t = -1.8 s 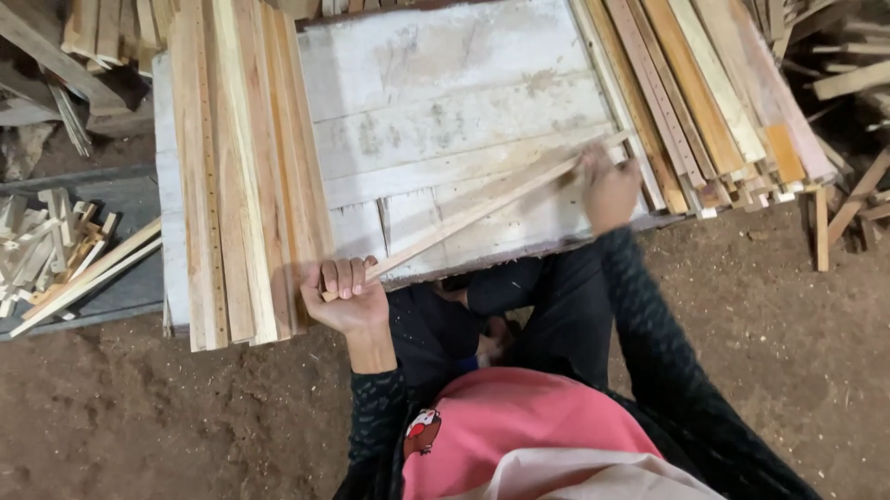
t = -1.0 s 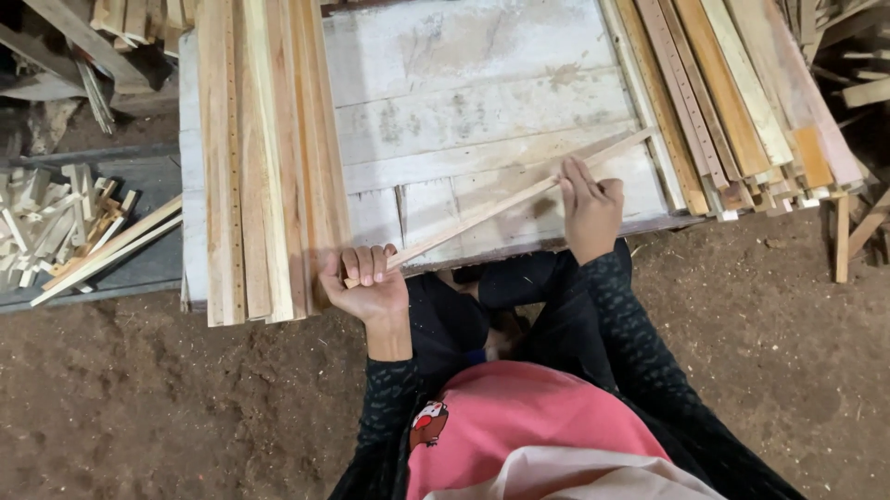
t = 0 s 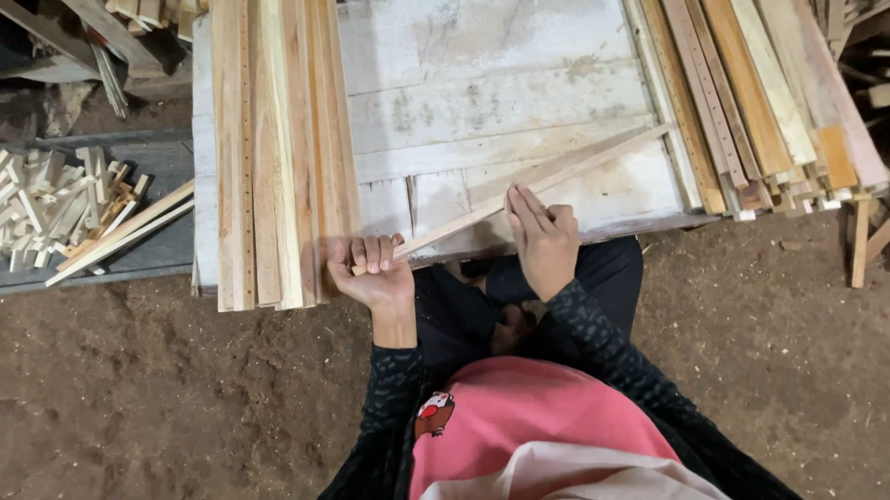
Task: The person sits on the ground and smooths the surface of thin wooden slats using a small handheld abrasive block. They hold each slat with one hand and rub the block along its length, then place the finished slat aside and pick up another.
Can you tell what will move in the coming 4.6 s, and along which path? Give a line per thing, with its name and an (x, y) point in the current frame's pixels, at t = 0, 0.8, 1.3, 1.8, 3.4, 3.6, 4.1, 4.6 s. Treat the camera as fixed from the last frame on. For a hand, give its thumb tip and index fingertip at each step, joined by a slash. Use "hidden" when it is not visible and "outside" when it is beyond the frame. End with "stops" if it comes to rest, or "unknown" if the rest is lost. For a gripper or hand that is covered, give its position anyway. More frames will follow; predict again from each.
thin wooden slat with drilled holes: (510, 197) (508, 197) (504, 199) (502, 201) (493, 205) (500, 205) (503, 206) (505, 216)
small abrasive block: (515, 197) (486, 219) (569, 181) (635, 152) (602, 172) (526, 196) (463, 223) (474, 232)
left hand: (340, 247)/(359, 272) (332, 250)/(351, 270) (326, 248)/(347, 271) (321, 250)/(343, 274) (316, 241)/(333, 273) (321, 245)/(336, 274) (325, 247)/(338, 276) (330, 255)/(342, 284)
right hand: (502, 212)/(513, 191) (480, 232)/(483, 208) (562, 191)/(564, 174) (632, 148)/(639, 139) (590, 167)/(596, 157) (518, 201)/(523, 182) (458, 233)/(461, 209) (464, 241)/(466, 221)

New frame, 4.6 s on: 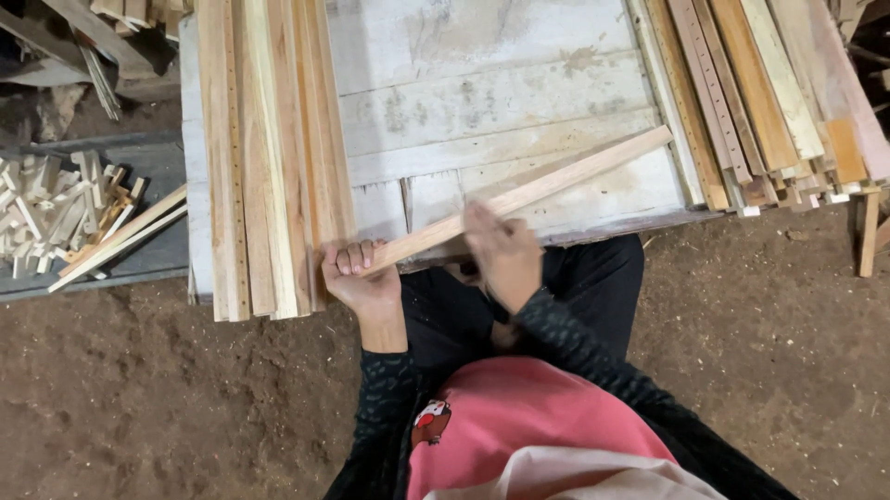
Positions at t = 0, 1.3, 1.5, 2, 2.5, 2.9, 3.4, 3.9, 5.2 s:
thin wooden slat with drilled holes: (508, 203) (497, 200) (495, 204) (489, 78) outside (542, 102) (488, 173) (472, 183) (468, 198)
small abrasive block: (476, 219) (639, 145) (647, 148) (583, 93) (557, 118) (534, 139) (523, 213) (666, 150) (630, 132)
left hand: (331, 246)/(343, 275) (320, 245)/(331, 277) (319, 243)/(331, 275) (283, 35)/(330, 20) (441, 67)/(449, 57) (347, 155)/(355, 138) (289, 225)/(320, 228) (295, 236)/(325, 230) (309, 254)/(332, 283)
right hand: (466, 229)/(467, 208) (628, 143)/(633, 135) (637, 148)/(641, 141) (564, 110)/(580, 66) outside (573, 86)/(550, 109) (547, 180)/(532, 187) (689, 133)/(668, 147) (624, 134)/(625, 123)

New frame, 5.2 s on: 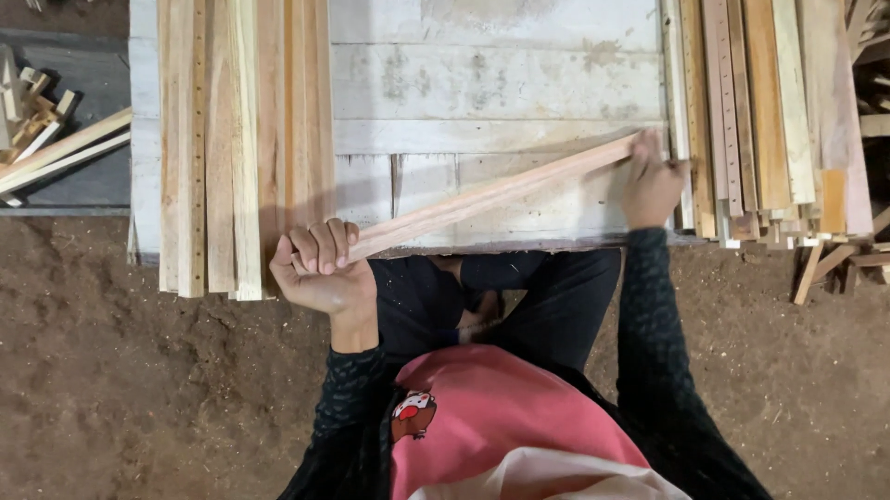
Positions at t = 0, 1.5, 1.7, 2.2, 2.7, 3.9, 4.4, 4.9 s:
small abrasive block: (642, 147) (627, 148) (607, 160) (610, 159) (592, 171) (643, 145) (633, 154) (623, 162)
right hand: (636, 149)/(639, 136) (620, 147)/(625, 135) (606, 161)/(610, 147) (605, 162)/(611, 150) (584, 174)/(589, 158) (639, 145)/(646, 133) (627, 152)/(633, 143) (617, 158)/(624, 150)

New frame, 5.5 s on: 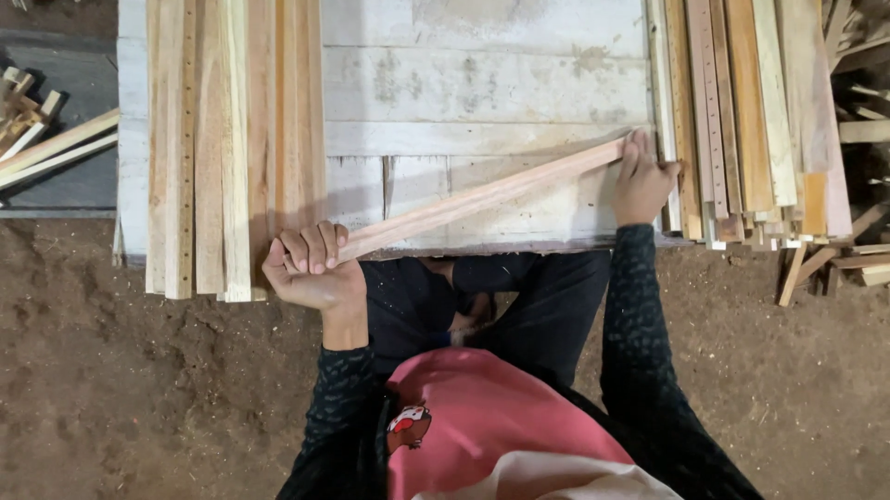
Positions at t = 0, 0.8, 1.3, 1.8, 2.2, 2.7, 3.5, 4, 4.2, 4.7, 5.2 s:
thin wooden slat with drilled holes: (467, 203) (472, 206) (476, 203) (474, 203) (471, 192) (466, 181) (471, 179) (473, 175) (478, 176) (473, 178) (471, 175)
small abrasive block: (631, 147) (528, 185) (456, 212) (636, 145) (675, 140) (637, 128) (618, 139) (635, 125) (584, 143) (527, 159) (560, 150)
left hand: (278, 241)/(301, 275) (285, 245)/(308, 278) (288, 247)/(312, 279) (275, 249)/(304, 277) (277, 242)/(292, 259) (253, 224)/(278, 225) (286, 217)/(308, 241) (296, 217)/(316, 239) (296, 218)/(315, 240) stops
right hand: (629, 148)/(638, 136) (526, 194)/(534, 174) (451, 229)/(456, 204) (629, 141)/(635, 130) (677, 128)/(661, 164) (637, 127)/(635, 116) (619, 141)/(623, 125) (625, 130)/(632, 114) (575, 149)/(582, 130) (527, 166)/(531, 146) (558, 156)/(560, 141)

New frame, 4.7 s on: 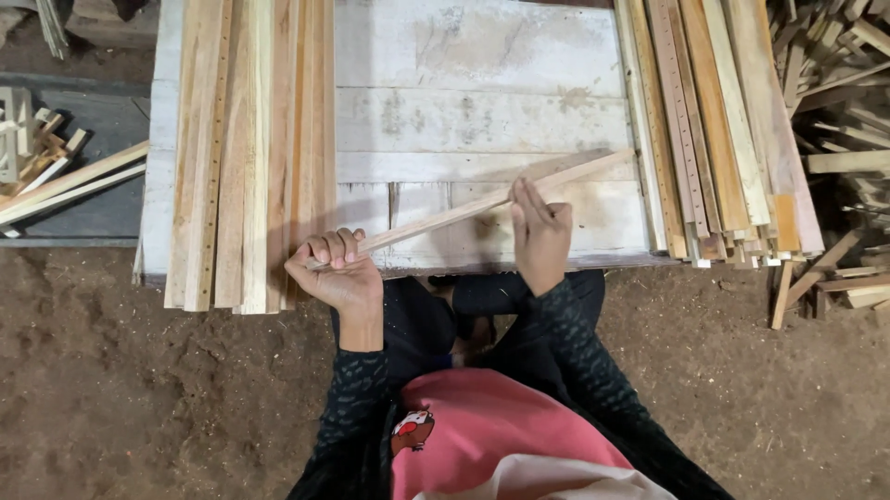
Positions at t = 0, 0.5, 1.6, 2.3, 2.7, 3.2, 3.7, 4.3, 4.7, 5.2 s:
small abrasive block: (520, 193) (550, 185) (586, 164) (602, 162) (589, 167) (574, 177) (558, 180) (499, 204) (603, 169) (647, 152)
left hand: (305, 249)/(324, 269) (301, 251)/(319, 271) (272, 244)/(301, 244) (281, 244)/(310, 257) (286, 246)/(314, 259) (294, 252)/(321, 265) (291, 260)/(320, 274) (288, 261)/(316, 277) (285, 261)/(313, 278) (270, 263)/(297, 269)
right hand: (520, 200)/(523, 181) (548, 191)/(550, 177) (589, 163)/(588, 150) (592, 154)/(596, 148) (578, 170)/(584, 158) (565, 174)/(572, 161) (547, 182)/(551, 167) (501, 211)/(500, 190) (593, 166)/(604, 154) (647, 145)/(631, 171)

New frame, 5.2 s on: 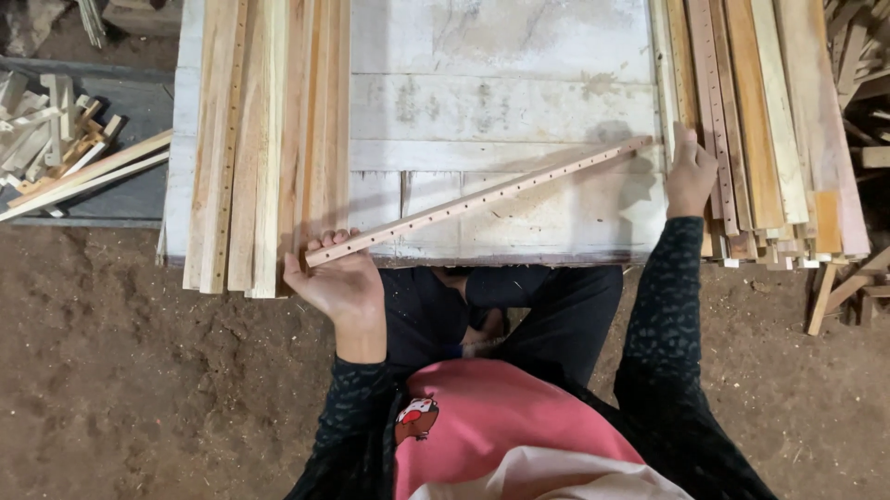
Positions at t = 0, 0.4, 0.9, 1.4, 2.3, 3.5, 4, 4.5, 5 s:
small abrasive block: (681, 140) (641, 142) (645, 146) (645, 148) (636, 132) (577, 171) (519, 188) (575, 158) (598, 141)
left hand: (288, 251)/(314, 257) (281, 239)/(302, 236) (298, 240)/(305, 225) (302, 229)/(310, 223) (302, 228)/(320, 253) (314, 238)/(324, 268) (313, 238)/(322, 268) (310, 236)/(317, 265) (300, 232)/(309, 259)
right hand: (682, 132)/(664, 161) (636, 139)/(636, 125) (639, 142)/(642, 127) (641, 142)/(645, 130) (633, 127)/(638, 117) (565, 171)/(569, 158) (522, 194)/(523, 174) (571, 167)/(574, 157) (592, 145)/(598, 133)

